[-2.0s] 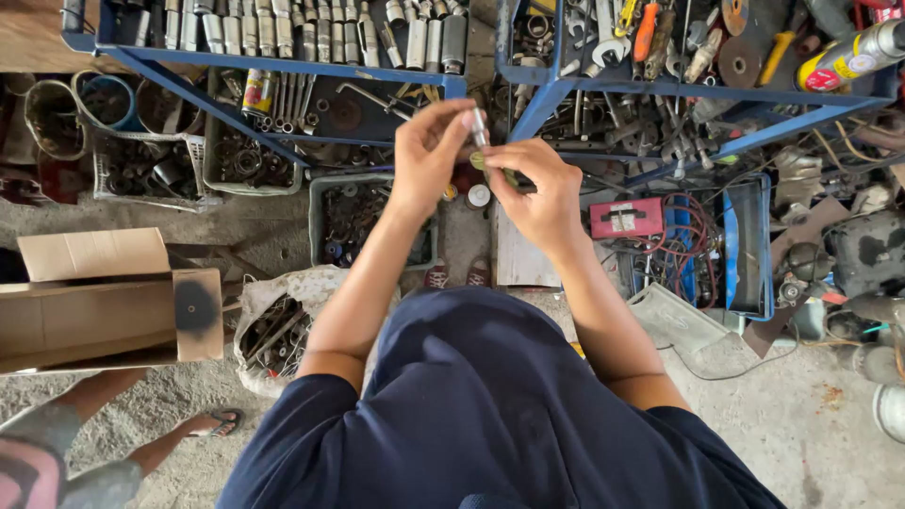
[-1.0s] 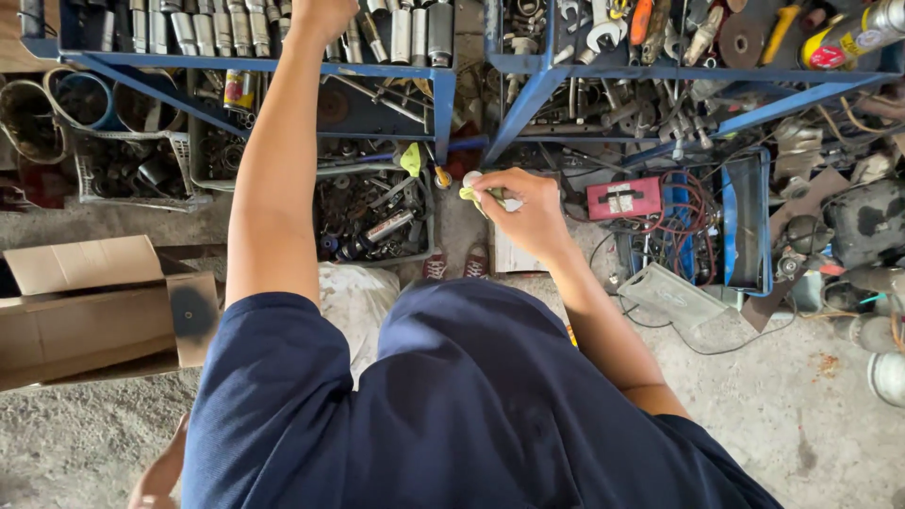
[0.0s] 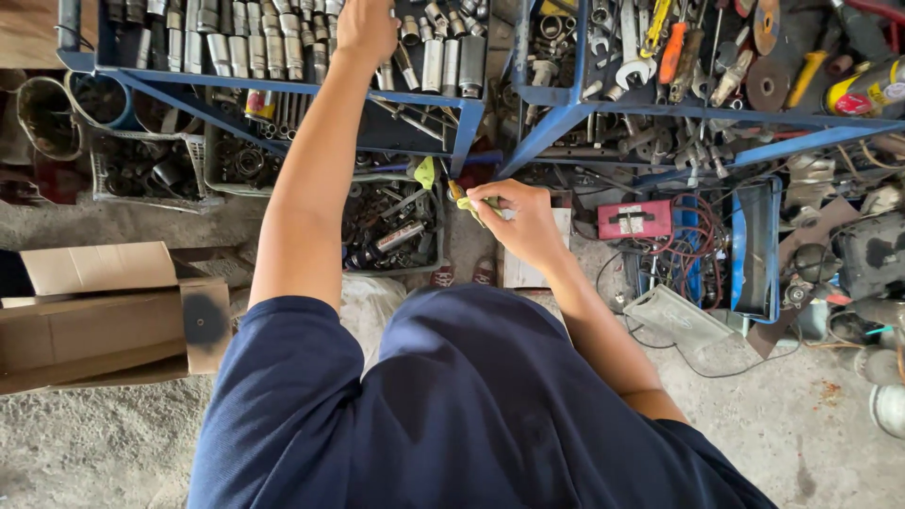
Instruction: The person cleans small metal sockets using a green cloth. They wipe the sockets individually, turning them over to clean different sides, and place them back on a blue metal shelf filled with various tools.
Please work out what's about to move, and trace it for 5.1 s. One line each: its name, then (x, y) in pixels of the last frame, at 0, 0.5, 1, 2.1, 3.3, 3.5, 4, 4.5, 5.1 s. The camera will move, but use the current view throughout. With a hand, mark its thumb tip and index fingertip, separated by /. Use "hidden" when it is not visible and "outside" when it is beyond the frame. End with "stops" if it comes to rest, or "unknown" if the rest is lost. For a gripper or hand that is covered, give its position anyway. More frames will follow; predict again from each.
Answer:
small green cloth: (474, 205) (463, 130) (403, 44) (384, 35) (456, 42) (487, 84) (535, 185) (527, 245) (534, 257)
stepped chrome socket: hidden hidden hidden hidden (424, 18) (462, 54) (510, 163) (520, 246) (524, 242)
left hand: (399, 21)/(392, 7) (395, 32)/(391, 17) (383, 36)/(384, 18) (365, 28)/(365, 11) (431, 45)/outside (463, 86)/(455, 26) (505, 186)/(505, 132) (516, 259)/(518, 218) (519, 263)/(523, 219)
right hand: (477, 204)/(472, 193) (460, 126)/(452, 117) (396, 44)/(396, 31) (379, 37)/(375, 21) (442, 43)/(439, 16) (473, 82)/(474, 56) (532, 193)/(539, 171) (535, 263)/(537, 255) (550, 252)/(549, 247)

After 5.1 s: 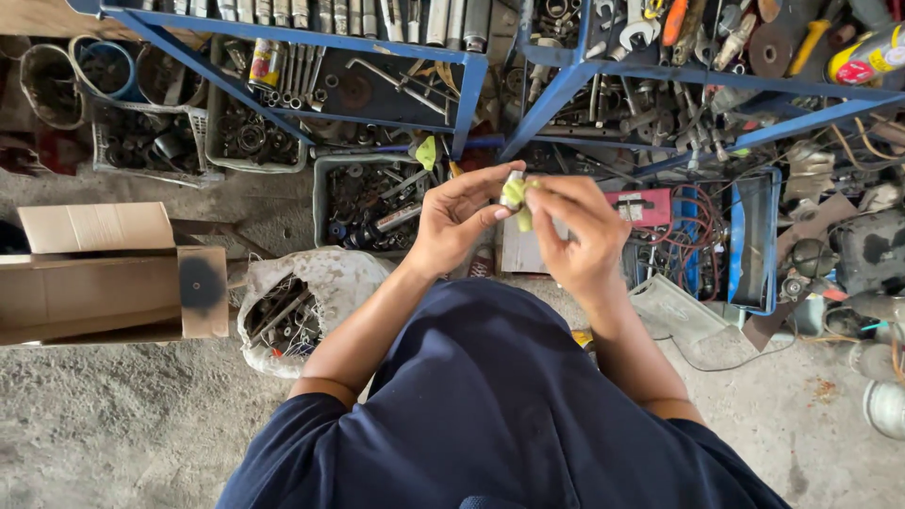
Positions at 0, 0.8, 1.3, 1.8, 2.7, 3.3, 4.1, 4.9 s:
small green cloth: (518, 199) (520, 203) (530, 191) (533, 179) (513, 186) (447, 193) (348, 230) (293, 267)
stepped chrome socket: (511, 191) (517, 187) (521, 199) (522, 195) (504, 196) (445, 191) (353, 236) (307, 274)
left hand: (505, 213)/(510, 167) (509, 212)/(512, 164) (513, 219)/(520, 173) (513, 218)/(519, 172) (504, 216)/(500, 166) (455, 215)/(436, 170) (375, 248)/(332, 225) (331, 277)/(268, 263)
right hand: (534, 196)/(532, 188) (535, 203)/(530, 185) (543, 184)/(545, 170) (544, 173)/(545, 163) (524, 186)/(526, 179) (458, 190)/(457, 181) (355, 225)/(343, 219) (301, 264)/(283, 261)

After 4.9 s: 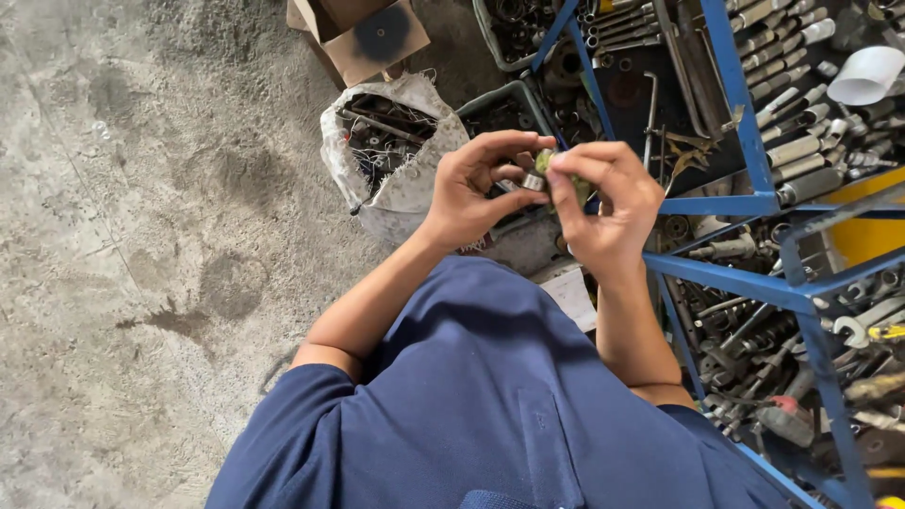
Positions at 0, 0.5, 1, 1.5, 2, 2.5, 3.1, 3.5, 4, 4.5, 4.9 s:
small green cloth: (552, 165) (556, 160) (561, 157) (560, 138) (581, 130) (643, 147) (708, 223) (725, 287) (721, 299) (738, 308) (730, 313)
stepped chrome socket: (536, 175) (545, 176) (551, 175) (550, 153) (571, 147) (628, 148) (681, 228) (715, 280) (720, 293) (715, 301) (715, 298)
left hand: (538, 197)/(535, 136) (545, 199)/(546, 139) (546, 197)/(550, 142) (547, 170)/(549, 113) (563, 168)/(570, 107) (609, 173)/(636, 115) (662, 238)/(707, 202) (685, 286)/(743, 261) (686, 299)/(747, 274) (689, 308)/(753, 288) (688, 304)/(752, 285)
right hand: (553, 170)/(559, 157) (561, 162)/(563, 148) (565, 163)/(572, 149) (569, 146)/(565, 136) (592, 136)/(589, 117) (641, 167)/(645, 152) (707, 238)/(715, 224) (713, 305)/(724, 296) (712, 315)/(721, 306) (723, 326)/(730, 317) (705, 330)/(715, 321)

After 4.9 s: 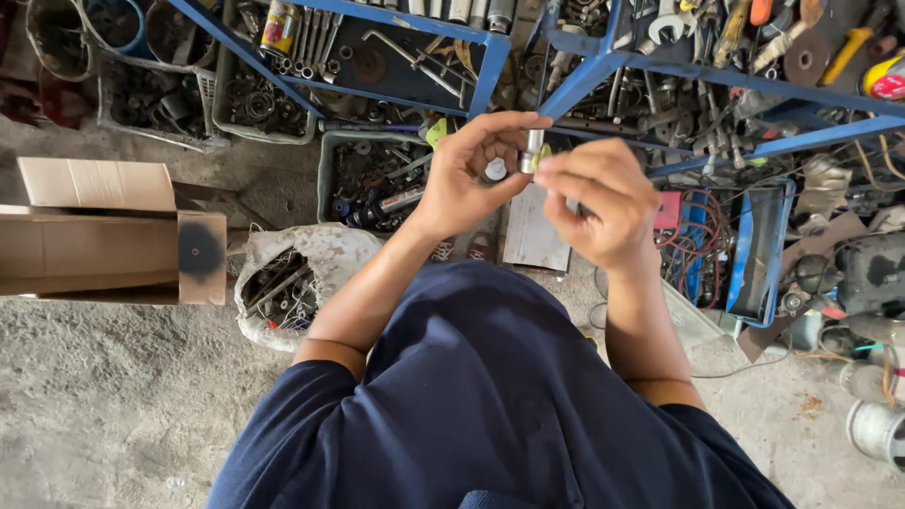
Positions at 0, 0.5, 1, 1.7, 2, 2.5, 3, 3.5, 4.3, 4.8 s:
stepped chrome socket: (532, 151) (534, 161) (538, 158) (546, 156) (541, 148) (545, 146) (547, 161) stops
left hand: (528, 174)/(533, 116) (538, 178)/(547, 127) (539, 181)/(547, 122) (541, 182)/(556, 132) (540, 173)/(552, 121) (540, 171)/(554, 123) stops
right hand: (551, 182)/(541, 176) (547, 168)/(544, 157) (559, 166)/(546, 162) (560, 181)/(546, 178) (555, 180)/(544, 175) (546, 182)/(538, 172) (563, 156)/(552, 149) (559, 167)/(547, 164) (568, 145)/(570, 143) (564, 157)/(559, 152)

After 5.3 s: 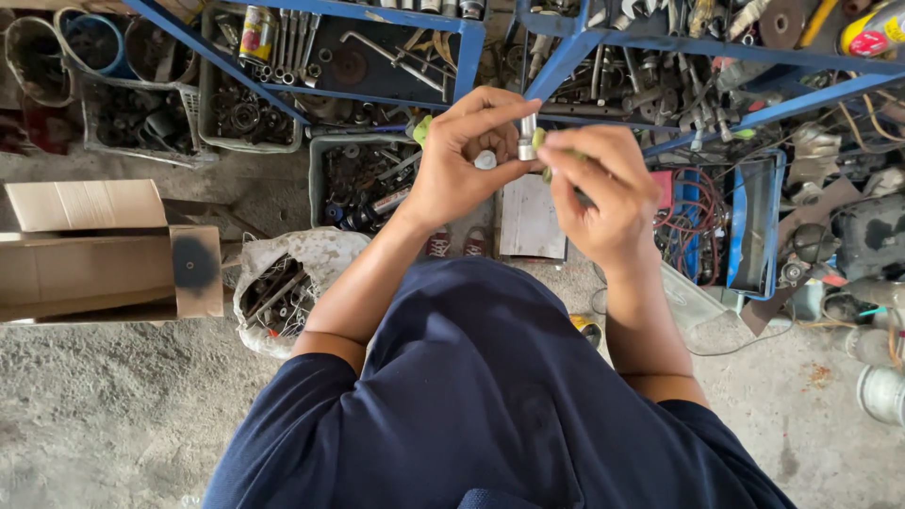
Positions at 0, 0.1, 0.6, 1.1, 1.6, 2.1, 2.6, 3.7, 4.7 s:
small green cloth: (540, 140) (546, 152) (547, 144) (546, 136) (568, 123) (537, 113) (558, 119) hidden (530, 99)
stepped chrome socket: (527, 137) (529, 136) (526, 134) (529, 131) (535, 136) (529, 130) (532, 140) (517, 116) (510, 116)
left hand: (535, 166)/(540, 104) (531, 162)/(540, 106) (526, 159)/(535, 104) (528, 157)/(539, 103) (530, 158)/(539, 106) (524, 152)/(535, 96) (530, 164)/(537, 109) (518, 140)/(522, 85) (506, 139)/(512, 83)
right hand: (557, 161)/(544, 150) (551, 171)/(538, 161) (555, 161)/(533, 147) (552, 147)/(535, 139) (556, 127)/(538, 114) (556, 138)/(537, 122) (559, 128)/(537, 112) (540, 106)/(526, 85) (529, 111)/(516, 95)

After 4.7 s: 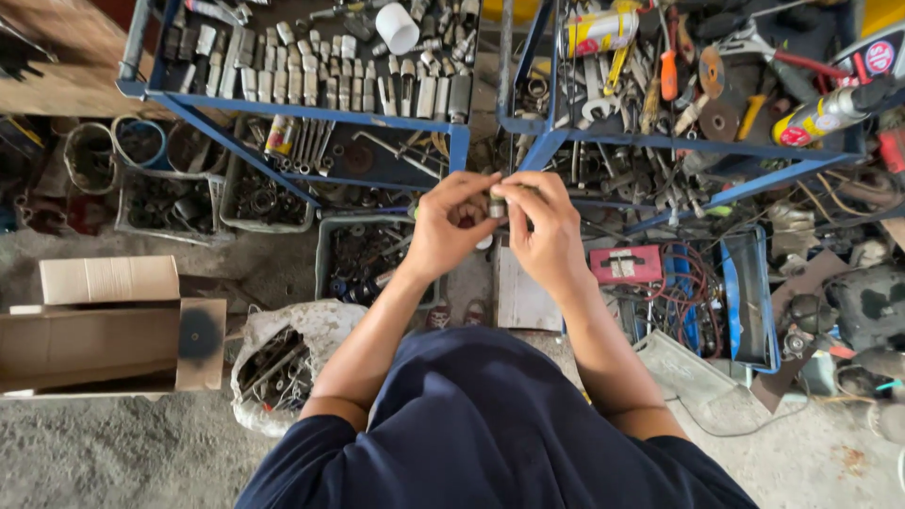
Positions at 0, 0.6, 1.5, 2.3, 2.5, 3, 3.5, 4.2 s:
small green cloth: (512, 189) (507, 187) (509, 191) (507, 194) (522, 197) (523, 197) (517, 184) (506, 163)
stepped chrome socket: (498, 202) (494, 191) (488, 196) (503, 175) (507, 180) (507, 200) (502, 185) (498, 181)
left hand: (495, 221)/(498, 177) (505, 212)/(497, 163) (495, 208)/(496, 185) (490, 185)/(493, 164) (487, 187)/(497, 171) (487, 197)/(500, 188) (485, 186)/(499, 173) (497, 191)/(496, 162)
right hand: (512, 198)/(499, 187) (522, 201)/(512, 191) (522, 211)/(510, 206) (513, 194)/(518, 197) (532, 188)/(543, 183) (533, 192)/(546, 192) (520, 197)/(526, 202) (512, 177)/(517, 177)

